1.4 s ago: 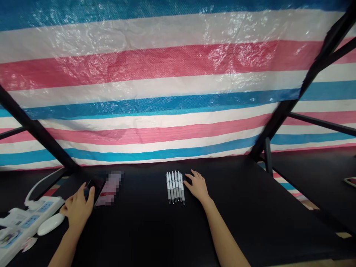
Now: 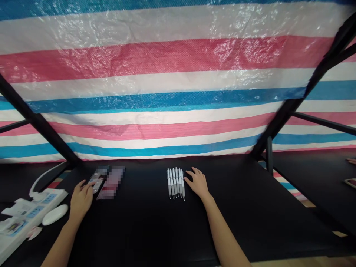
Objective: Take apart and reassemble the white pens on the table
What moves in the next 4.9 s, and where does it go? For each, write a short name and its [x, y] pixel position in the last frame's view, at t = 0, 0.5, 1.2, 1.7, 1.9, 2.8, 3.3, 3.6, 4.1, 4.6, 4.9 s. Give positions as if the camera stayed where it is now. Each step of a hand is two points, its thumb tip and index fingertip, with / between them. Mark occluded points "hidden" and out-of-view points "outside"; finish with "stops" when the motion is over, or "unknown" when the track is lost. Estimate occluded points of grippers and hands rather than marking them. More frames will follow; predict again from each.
white pen with grey grip: [169, 183] [169, 183] [169, 183] [169, 183] [168, 183] [166, 185] [166, 183] [166, 183] [166, 176] [168, 176] [171, 172]

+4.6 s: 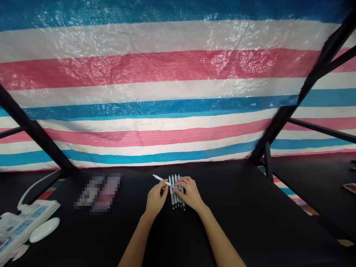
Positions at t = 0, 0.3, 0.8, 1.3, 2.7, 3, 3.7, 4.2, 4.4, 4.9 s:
white pen with grey grip: [167, 183] [171, 179] [170, 183] [166, 186] [177, 182] [177, 182] [169, 183] [168, 181] [165, 181] [159, 179]
white pen with grey grip: [172, 193] [172, 193] [172, 193] [177, 192] [184, 191] stops
white pen with grey grip: [175, 192] [175, 192] [175, 192] [180, 186] [187, 191] stops
white pen with grey grip: [177, 193] [177, 193] [177, 193] [184, 180] [190, 192] stops
white pen with grey grip: [180, 194] [180, 194] [180, 194] [187, 180] [193, 194] stops
white pen with grey grip: [183, 197] [183, 197] [183, 197] [190, 181] [196, 199] stops
left hand: [166, 187]/[168, 180] [162, 183]/[160, 173] [156, 181]/[159, 180] [153, 179]/[156, 178] [163, 182]/[166, 183] [163, 182]/[165, 183] [154, 177]/[157, 186] [154, 177]/[157, 186] [151, 177]/[154, 187] [145, 176]/[146, 186]
right hand: [175, 188]/[174, 186] [184, 179]/[180, 180] [180, 179]/[178, 190] [175, 184]/[175, 195] [187, 176]/[194, 187] [187, 176]/[195, 187] [182, 181]/[180, 175] [182, 182]/[180, 181] [185, 181]/[183, 179] [189, 179]/[188, 178]

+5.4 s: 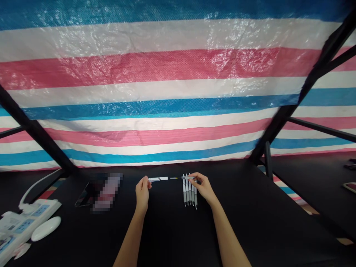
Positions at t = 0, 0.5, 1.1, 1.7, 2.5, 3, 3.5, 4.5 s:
white pen with grey grip: [161, 179] [166, 181] [168, 181] [170, 180] [171, 179] [171, 179] [171, 180] [174, 181]
left hand: [147, 176]/[147, 186] [152, 176]/[152, 186] [153, 176]/[155, 186] [156, 177]/[157, 186] [157, 177]/[158, 186] [157, 178]/[157, 186] [157, 178]/[158, 186] [161, 181]/[161, 178]
right hand: [189, 179]/[188, 177] [184, 181]/[183, 180] [182, 181]/[180, 179] [183, 180]/[181, 179] [185, 178]/[183, 177] [185, 179]/[183, 177] [185, 178]/[183, 177] [189, 173]/[188, 189]

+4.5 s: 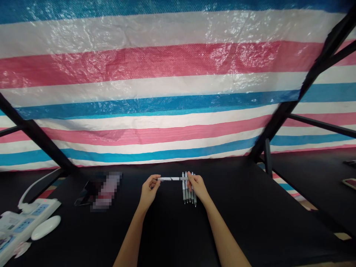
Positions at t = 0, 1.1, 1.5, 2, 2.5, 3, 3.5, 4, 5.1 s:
white pen with grey grip: [173, 179] [171, 179] [174, 178] [171, 179] [171, 179] [170, 178] [163, 182] [162, 190] [159, 193]
left hand: [160, 179]/[160, 176] [157, 177]/[157, 185] [161, 180]/[161, 178] [155, 175]/[155, 187] [158, 177]/[157, 187] [155, 176]/[156, 185] [158, 176]/[151, 168] [159, 178]/[157, 169] [159, 177]/[158, 169]
right hand: [188, 171]/[187, 187] [184, 175]/[183, 181] [188, 171]/[189, 187] [184, 175]/[182, 177] [184, 175]/[185, 183] [183, 175]/[184, 186] [171, 188]/[173, 197] [183, 175]/[181, 184] [200, 167]/[197, 174]

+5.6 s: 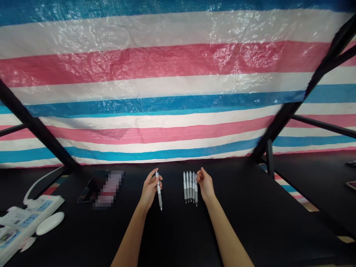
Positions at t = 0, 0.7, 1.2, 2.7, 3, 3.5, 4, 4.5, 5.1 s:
white pen with grey grip: [159, 191] [157, 193] [156, 194] [141, 182] [141, 183] stops
white pen with grey grip: [185, 187] [185, 187] [185, 187] [185, 187] [185, 187] [182, 187] [176, 180] [173, 180] [172, 179]
left hand: [159, 177]/[158, 168] [159, 176]/[158, 168] [159, 176]/[159, 169] [144, 180]/[144, 174] [150, 176]/[150, 172] [164, 180]/[165, 178] [164, 178]/[160, 167] [163, 177]/[163, 175] [160, 175]/[162, 175]
right hand: [201, 167]/[199, 174] [201, 167]/[199, 174] [201, 167]/[199, 174] [200, 168]/[197, 175] [186, 177]/[190, 184] [181, 184]/[185, 188] [178, 181]/[178, 184] [180, 180]/[178, 184] [179, 180]/[177, 176]

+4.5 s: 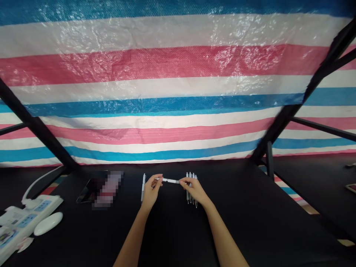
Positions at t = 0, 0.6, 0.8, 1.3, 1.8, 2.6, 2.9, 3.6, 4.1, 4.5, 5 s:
white pen with grey grip: [173, 181] [172, 180] [172, 178] [174, 181] [173, 181] [171, 179] [168, 180] [162, 176] [164, 178] [171, 179] [172, 179]
left hand: [163, 178]/[163, 175] [160, 176]/[162, 176] [160, 176]/[161, 176] [161, 178]/[163, 178] [162, 178]/[163, 178] [163, 179]/[162, 176] [159, 176]/[159, 181] [151, 174]/[153, 175] [153, 174]/[154, 176] [157, 175]/[159, 176] [159, 175]/[160, 176]
right hand: [180, 180]/[178, 185] [179, 181]/[177, 177] [182, 177]/[180, 176] [183, 179]/[182, 181] [183, 180]/[181, 180] [184, 178]/[182, 181] [184, 179]/[182, 179] [190, 177]/[188, 176] [188, 178]/[186, 177] [182, 180]/[180, 180] [181, 179]/[179, 180]

